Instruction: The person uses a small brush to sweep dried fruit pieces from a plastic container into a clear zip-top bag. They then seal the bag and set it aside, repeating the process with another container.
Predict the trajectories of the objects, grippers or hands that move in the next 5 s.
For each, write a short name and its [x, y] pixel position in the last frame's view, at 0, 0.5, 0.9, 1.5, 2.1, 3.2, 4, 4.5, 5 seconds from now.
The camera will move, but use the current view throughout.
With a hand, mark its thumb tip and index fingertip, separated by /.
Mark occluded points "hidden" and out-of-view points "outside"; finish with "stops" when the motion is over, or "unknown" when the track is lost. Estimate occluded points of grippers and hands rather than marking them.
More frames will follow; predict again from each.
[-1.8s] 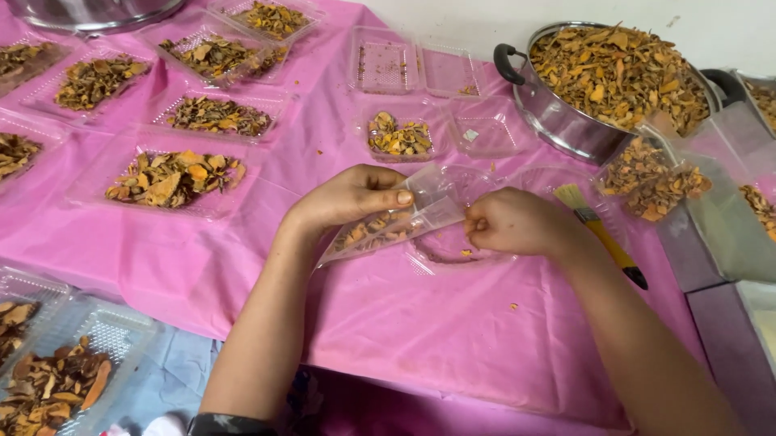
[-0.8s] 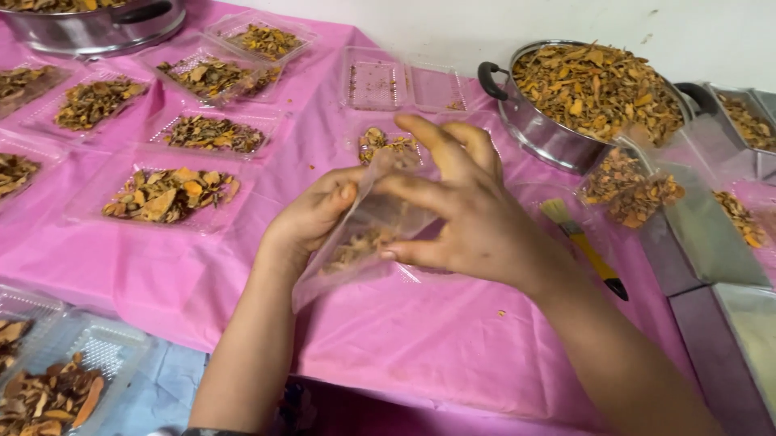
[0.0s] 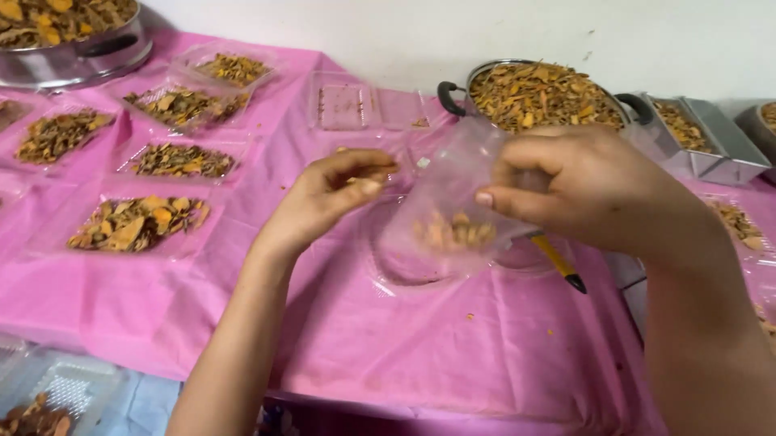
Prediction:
clear zip-top bag of dried pieces: [458, 206] [575, 158] [575, 173] [568, 194] [543, 196] [661, 234] [641, 238] stops
round clear clamshell container: [443, 252] [443, 252] [443, 252] [443, 252] [443, 252] [443, 252] [438, 243] [410, 233] [373, 135]
small yellow-handled brush: [555, 257] [555, 257] [555, 257] [555, 257] [555, 257] [555, 257] [555, 257] [517, 233] [651, 186]
left hand: [381, 189]/[389, 161] [560, 104]/[522, 122] [564, 121]/[526, 135] [538, 149]/[491, 166] [541, 150]/[504, 157] [487, 148]/[460, 139] [364, 217]/[357, 189] [343, 214]/[349, 199] [297, 128]/[305, 119]
right hand: [489, 201]/[530, 204] [670, 137]/[650, 105] [621, 142]/[615, 130] [618, 171]/[599, 158] [586, 166]/[584, 162] [762, 216]/[770, 201] [566, 180]/[558, 192] [484, 230]/[486, 218] [631, 171]/[637, 180]

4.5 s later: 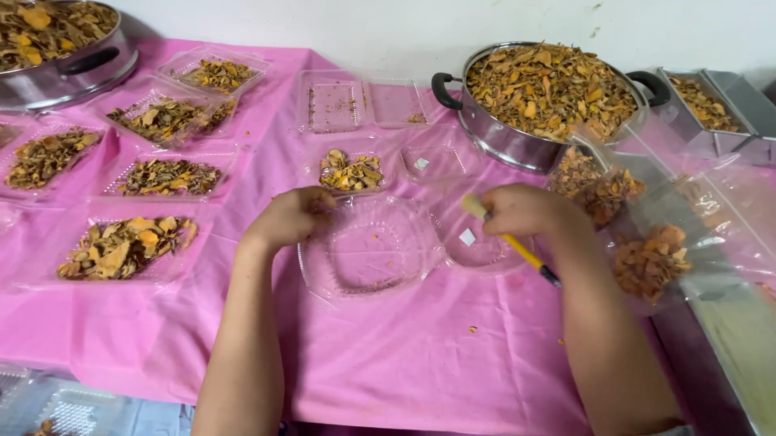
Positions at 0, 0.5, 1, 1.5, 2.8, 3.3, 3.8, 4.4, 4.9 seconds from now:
round clear clamshell container: [406, 240] [359, 142] [360, 80] stops
small yellow-handled brush: [514, 242] [661, 188] [681, 163] [669, 166] [543, 231] stops
small square clear clamshell container: [388, 167] [388, 167] [388, 167] [388, 167] [438, 209] [434, 228] stops
clear zip-top bag: hidden hidden hidden hidden hidden hidden [661, 262] [410, 175] [432, 189]
handful of dried fruit pieces: [350, 172] [350, 172] [350, 172] [350, 172] [399, 209] [406, 231] stops
left hand: [333, 227]/[339, 210] [276, 143]/[284, 132] [252, 37]/[216, 27] [341, 115]/[351, 92] [443, 251]/[433, 244] [363, 185]/[356, 182] [363, 179]/[378, 165] [378, 189]/[376, 170] [397, 200]/[395, 181]
right hand: [482, 236]/[484, 221] [636, 169]/[643, 180] [673, 164]/[668, 127] [657, 161]/[651, 136] unknown

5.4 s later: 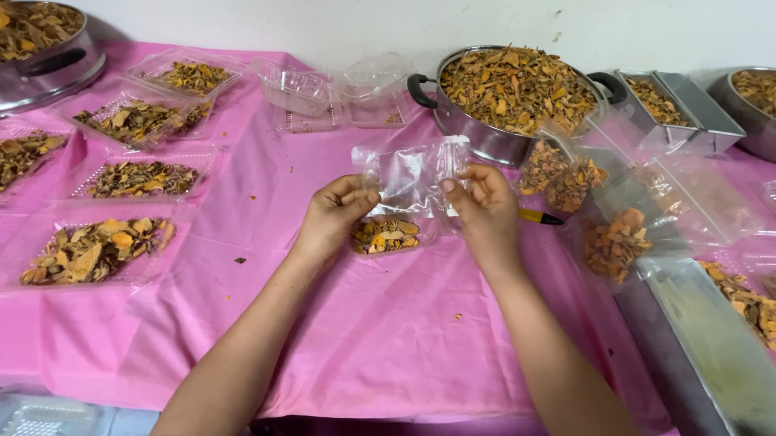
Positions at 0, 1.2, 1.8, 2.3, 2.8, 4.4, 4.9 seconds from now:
left hand: [381, 197]/[379, 178] [362, 200]/[364, 192] [369, 206]/[373, 202] [372, 208]/[374, 199] [375, 210]/[380, 205] [380, 219]/[381, 213] [378, 213]/[377, 205]
right hand: [448, 184]/[459, 170] outside outside/[766, 334] unknown

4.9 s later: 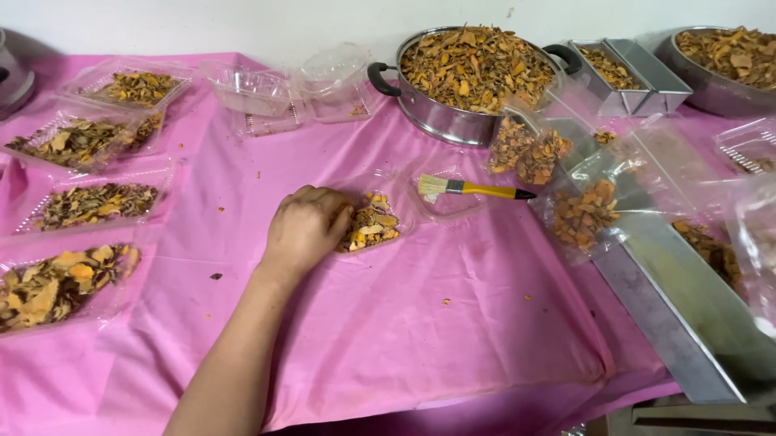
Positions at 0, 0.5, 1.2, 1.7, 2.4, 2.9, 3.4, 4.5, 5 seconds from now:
small square clear clamshell container: [403, 208] [403, 208] [403, 208] [403, 208] [403, 208] [403, 208] [390, 208] [397, 224] [397, 224]
clear zip-top bag: hidden hidden hidden [694, 261] [682, 226] hidden hidden hidden hidden
handful of dried fruit pieces: [371, 223] [371, 223] [371, 223] [371, 223] [371, 223] [371, 223] [349, 210] [370, 236] [370, 236]
left hand: [349, 212]/[347, 204] [350, 216]/[352, 207] [351, 219]/[357, 212] [353, 221]/[353, 215] [354, 219]/[353, 213] [354, 222]/[354, 215] [388, 240]/[389, 235] [638, 277]/[636, 182] [598, 271]/[609, 219]

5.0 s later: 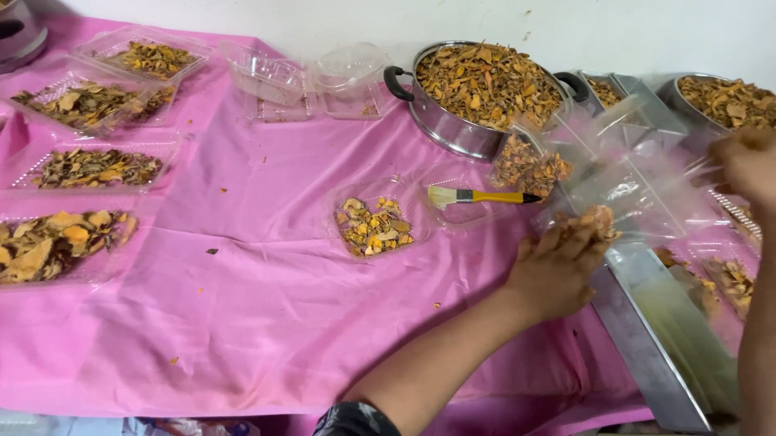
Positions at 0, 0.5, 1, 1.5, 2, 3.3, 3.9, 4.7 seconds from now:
clear zip-top bag of dried pieces: [603, 216] [596, 233] stops
clear zip-top bag: [673, 182] [526, 164] [328, 140] [340, 132] [288, 165] [331, 161] [313, 187] [287, 181]
handful of dried fruit pieces: [373, 226] [373, 226] [373, 226] [373, 226] [373, 226] [373, 226] [373, 226] [357, 224]
left hand: [592, 288]/[606, 239] [463, 134]/[454, 106] [312, 158]/[300, 143] [361, 176]/[341, 142] [362, 191]/[370, 170] [360, 188]/[322, 132] [337, 199]/[296, 150] [273, 155]/[298, 152]

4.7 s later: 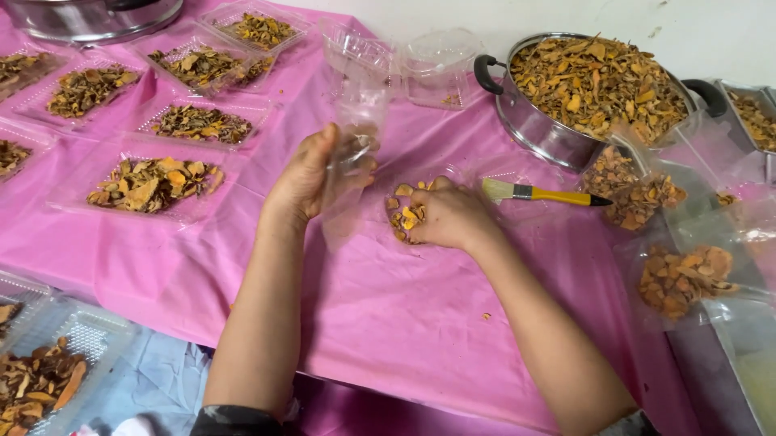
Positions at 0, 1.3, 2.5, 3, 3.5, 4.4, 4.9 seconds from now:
clear zip-top bag: [352, 157] [398, 189] [409, 188] [382, 178] [381, 198] [378, 206] [391, 169]
handful of dried fruit pieces: [412, 212] [444, 175] [426, 186] [396, 166] [381, 203] [380, 210] hidden
left hand: [342, 130]/[368, 131] [425, 212]/[404, 153] [441, 214]/[408, 148] [418, 174]/[373, 103] [418, 162]/[411, 169] [419, 164]/[403, 174] [419, 190]/[387, 128]
right hand: [416, 233]/[414, 205] [459, 144]/[458, 141] [449, 132]/[431, 112] [449, 149]/[443, 121] [382, 217]/[393, 184] [412, 230]/[420, 193] [430, 206]/[419, 179]

